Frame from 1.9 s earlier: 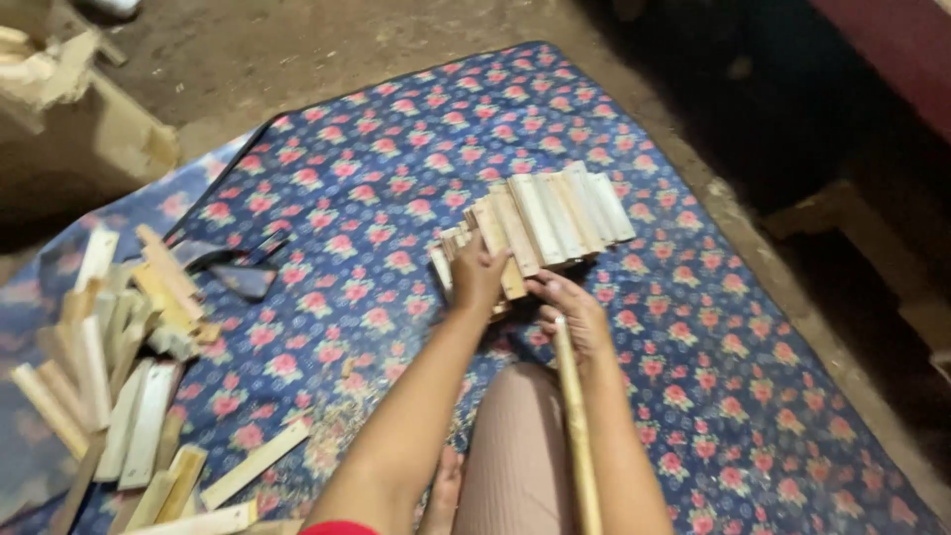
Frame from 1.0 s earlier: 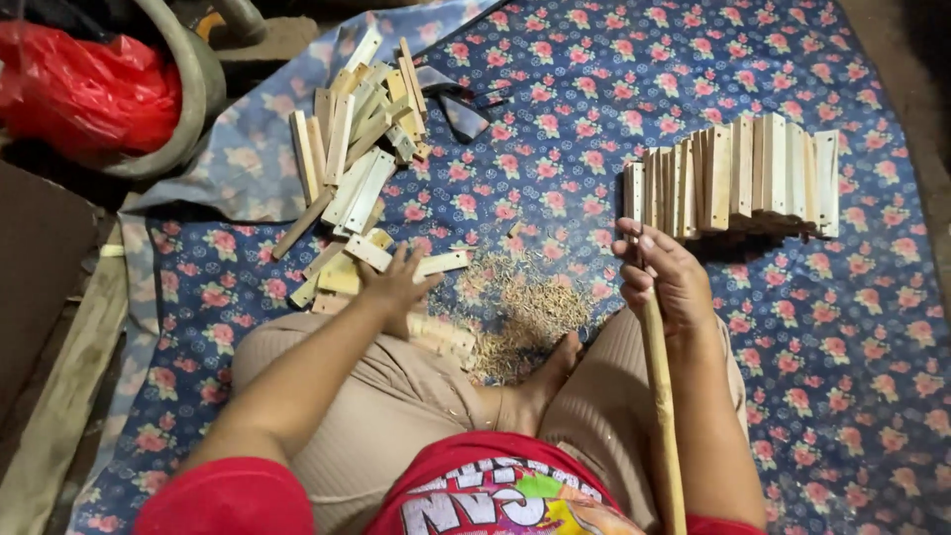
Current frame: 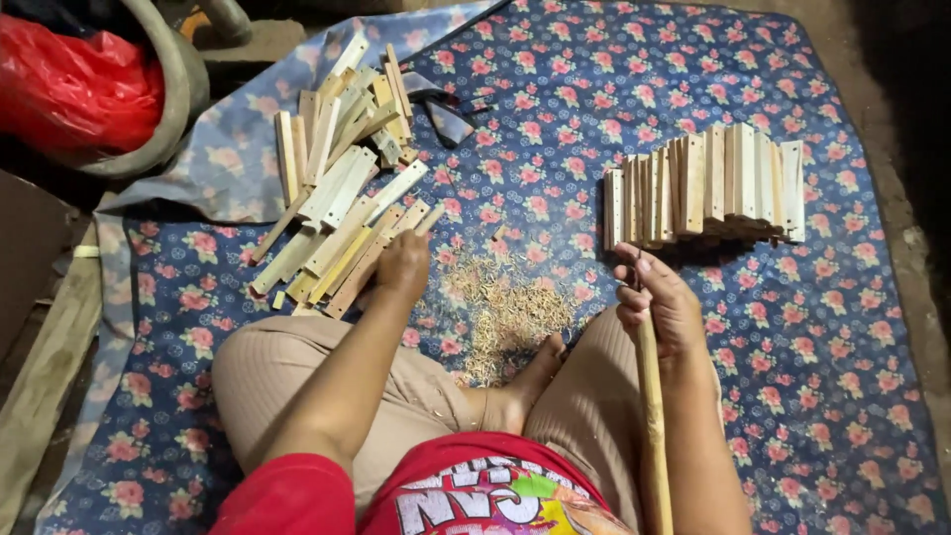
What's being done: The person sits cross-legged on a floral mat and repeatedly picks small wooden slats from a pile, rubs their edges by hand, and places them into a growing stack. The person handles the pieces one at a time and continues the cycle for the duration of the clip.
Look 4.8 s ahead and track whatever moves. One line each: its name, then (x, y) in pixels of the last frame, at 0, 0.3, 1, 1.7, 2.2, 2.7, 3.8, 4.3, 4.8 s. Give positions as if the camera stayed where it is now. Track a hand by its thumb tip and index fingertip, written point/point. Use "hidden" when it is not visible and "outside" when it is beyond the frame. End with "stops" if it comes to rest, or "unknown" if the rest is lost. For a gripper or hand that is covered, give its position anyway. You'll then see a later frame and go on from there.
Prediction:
carving knife with long wooden handle: (651, 398) (616, 425) (566, 444) (582, 438) (567, 443) (562, 452) (558, 449) (591, 445) (567, 448)
pale pinkish wooden slat: (418, 232) (458, 287) (483, 332) (496, 359) (481, 348) (472, 354) (480, 366) (490, 389) (484, 378)
left hand: (424, 238)/(416, 245) (430, 275)/(418, 242) (497, 341)/(494, 320) (510, 368)/(507, 367) (497, 339)/(499, 331) (489, 345)/(493, 344) (494, 356)/(484, 333) (503, 373)/(494, 352) (493, 362)/(487, 343)
right hand: (641, 261)/(625, 244) (587, 293)/(571, 274) (517, 353)/(515, 314) (534, 336)/(522, 316) (524, 355)/(511, 320) (510, 365)/(496, 336) (510, 371)/(498, 324) (547, 345)/(529, 319) (522, 358)/(504, 327)

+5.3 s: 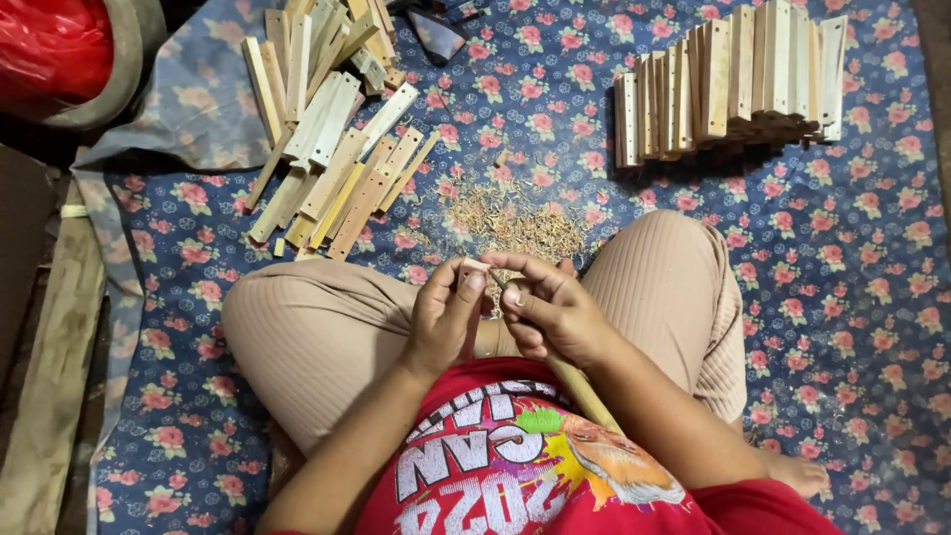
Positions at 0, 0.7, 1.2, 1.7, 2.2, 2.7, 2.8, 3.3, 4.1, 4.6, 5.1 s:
carving knife with long wooden handle: (565, 372) (563, 372) (602, 360) (604, 346) (570, 365) (561, 357) (561, 354) (553, 367) (555, 375) (555, 365) (569, 362)
pale pinkish wooden slat: (468, 297) (475, 304) (433, 309) (495, 298) (461, 267) (465, 278) (467, 277) (454, 298) (461, 309) (462, 320) (457, 310)
left hand: (478, 274)/(489, 270) (481, 277)/(490, 291) (400, 279)/(436, 317) (461, 311)/(489, 282) (474, 270)/(481, 238) (475, 282)/(483, 279) (476, 280)/(483, 272) (460, 272)/(466, 266) (467, 279)/(469, 282) (461, 281)/(464, 284) (459, 288)/(459, 264)
right hand: (510, 294)/(490, 257) (511, 297)/(492, 266) (555, 261)/(546, 233) (537, 240)/(541, 209) (503, 269)/(495, 231) (495, 273)/(481, 242) (500, 272)/(482, 246) (493, 291)/(478, 254) (491, 297)/(471, 266) (494, 289)/(474, 269) (512, 277)/(496, 246)

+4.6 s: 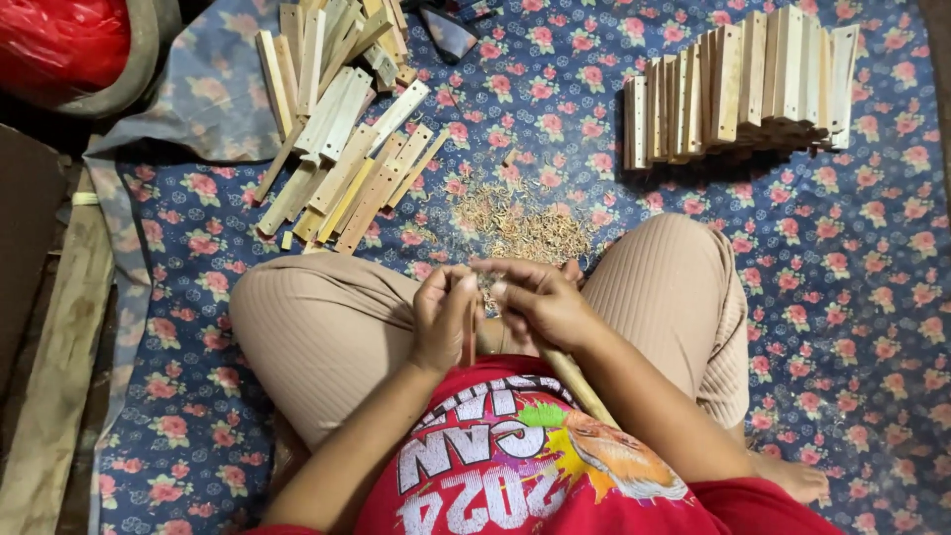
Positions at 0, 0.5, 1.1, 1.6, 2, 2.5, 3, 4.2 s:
carving knife with long wooden handle: (560, 364) (574, 361) (562, 366) (564, 367) (559, 370) (595, 359) (557, 370) (570, 359)
left hand: (468, 278)/(472, 282) (467, 285)/(467, 262) (481, 291)/(472, 271) (492, 304)/(480, 281) (489, 302)/(479, 279) (447, 272)/(474, 266) (473, 283)/(480, 302) (467, 298)/(500, 285)
right hand: (501, 288)/(482, 267) (520, 276)/(504, 244) (499, 290)/(480, 260) (504, 285)/(487, 263) (502, 291)/(485, 262) (546, 256)/(532, 227) (499, 297)/(479, 270) (513, 274)/(493, 252)

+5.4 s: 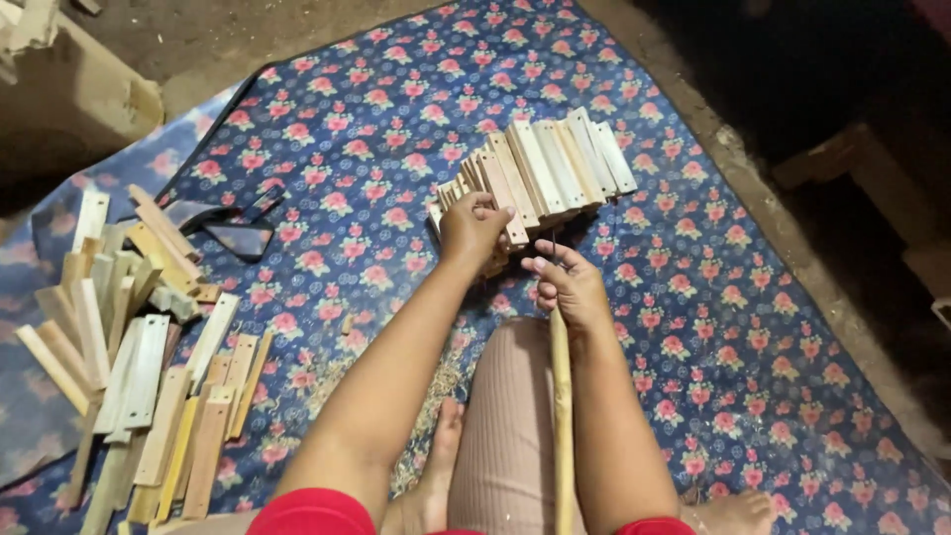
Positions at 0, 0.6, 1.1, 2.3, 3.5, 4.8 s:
carving knife with long wooden handle: (562, 389) (518, 484) outside outside outside outside
orange-tan wooden slat: (208, 450) (209, 456) (168, 407) (320, 532) outside outside
left hand: (509, 214)/(489, 201) (252, 386)/(242, 368) (186, 449)/(107, 448) outside outside outside
right hand: (538, 262)/(542, 244) (420, 382)/(404, 350) (375, 483)/(359, 460) outside/(306, 521) (353, 517)/(327, 494) outside

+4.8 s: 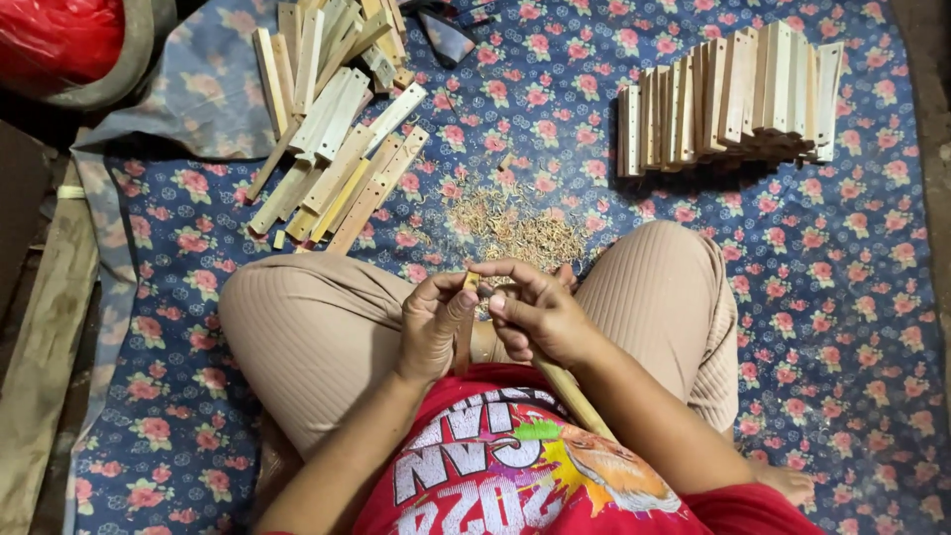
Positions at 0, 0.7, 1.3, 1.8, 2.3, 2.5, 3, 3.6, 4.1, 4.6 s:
carving knife with long wooden handle: (553, 372) (555, 374) (595, 362) (608, 351) (573, 370) (558, 367) (561, 364) (552, 371) stops
orange-tan wooden slat: (465, 318) (465, 316) (461, 330) (494, 276) (468, 263) (469, 272) (472, 284) (461, 292) (460, 296) (464, 317)
left hand: (475, 292)/(473, 279) (475, 281)/(484, 286) (477, 309)/(486, 343) (447, 297)/(476, 246) (484, 267)/(487, 237) (484, 285)/(486, 243) (480, 285)/(484, 259) (477, 278)/(479, 278) (476, 277)/(476, 283) (474, 288)/(468, 276)
right hand: (494, 300)/(477, 270) (503, 299)/(486, 265) (547, 262)/(534, 237) (558, 237)/(551, 219) (510, 272)/(501, 231) (492, 282)/(488, 235) (501, 278)/(486, 250) (497, 294)/(480, 260) (501, 291)/(483, 267) (501, 301)/(485, 264)

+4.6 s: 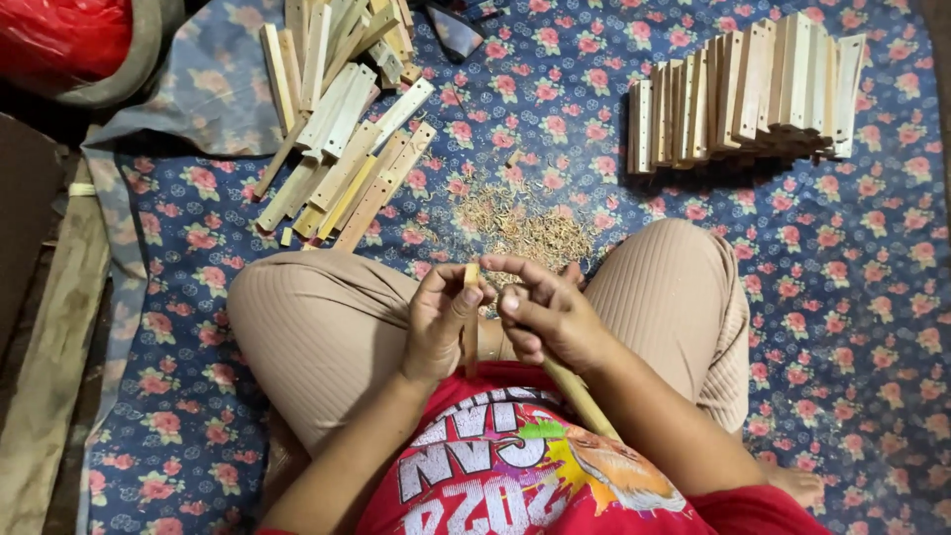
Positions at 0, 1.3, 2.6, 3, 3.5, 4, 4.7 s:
carving knife with long wooden handle: (562, 376) (562, 384) (570, 372) (562, 376) (567, 376) (580, 367) (568, 368)
orange-tan wooden slat: (470, 315) (480, 311) (478, 319) (470, 318) (474, 321) (490, 322) (484, 323)
left hand: (480, 286)/(474, 274) (496, 306)/(482, 280) (489, 288)/(495, 296) (479, 287)/(483, 306) (478, 289)/(488, 268) (499, 295)/(493, 266) (474, 281)/(483, 290)
right hand: (507, 300)/(491, 261) (505, 304)/(491, 255) (520, 289)/(502, 268) (503, 296)/(485, 273) (512, 292)/(496, 251) (530, 280)/(511, 251) (513, 284)/(499, 265)

